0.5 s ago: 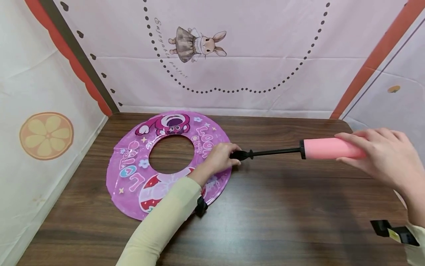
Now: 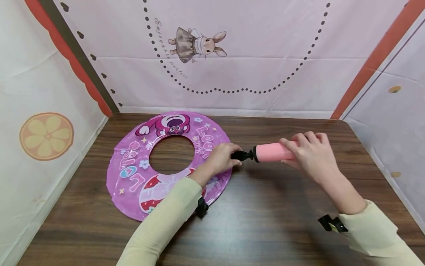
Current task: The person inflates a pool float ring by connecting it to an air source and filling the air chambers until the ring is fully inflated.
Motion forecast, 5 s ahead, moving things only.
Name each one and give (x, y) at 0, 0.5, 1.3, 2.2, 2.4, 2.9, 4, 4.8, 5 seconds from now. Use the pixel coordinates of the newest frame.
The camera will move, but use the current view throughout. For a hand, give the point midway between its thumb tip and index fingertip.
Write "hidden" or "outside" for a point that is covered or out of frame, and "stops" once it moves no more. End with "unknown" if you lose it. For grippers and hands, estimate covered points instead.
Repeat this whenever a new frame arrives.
pink hand air pump: (268, 152) (276, 153) (267, 152) (299, 151) (276, 154) (268, 153) (265, 153) (304, 148) (275, 152)
right hand: (281, 150) (290, 151) (281, 149) (319, 150) (288, 152) (281, 152) (277, 152) (327, 147) (290, 149)

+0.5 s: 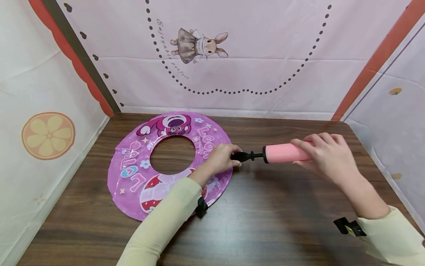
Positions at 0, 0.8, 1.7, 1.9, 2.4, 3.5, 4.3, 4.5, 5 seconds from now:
pink hand air pump: (277, 154) (268, 153) (300, 152) (276, 154) (269, 154) (266, 154) (305, 149) (275, 153) (272, 154)
right hand: (291, 151) (282, 150) (320, 150) (290, 152) (282, 153) (278, 153) (328, 148) (291, 150) (285, 151)

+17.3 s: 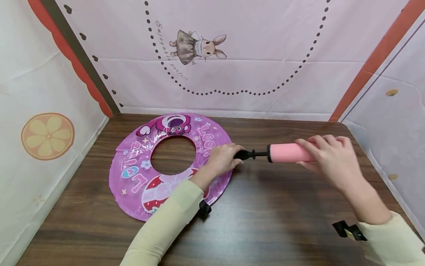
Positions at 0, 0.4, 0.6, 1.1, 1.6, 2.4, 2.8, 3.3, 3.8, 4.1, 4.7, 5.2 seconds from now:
pink hand air pump: (280, 153) (266, 151) (273, 151) (295, 149) (266, 152) (282, 151) (267, 152) (301, 152) (271, 152) (271, 154) (300, 151) (268, 152)
right hand: (298, 150) (280, 150) (288, 148) (316, 146) (279, 151) (300, 148) (279, 150) (322, 151) (284, 151) (284, 153) (324, 151) (281, 152)

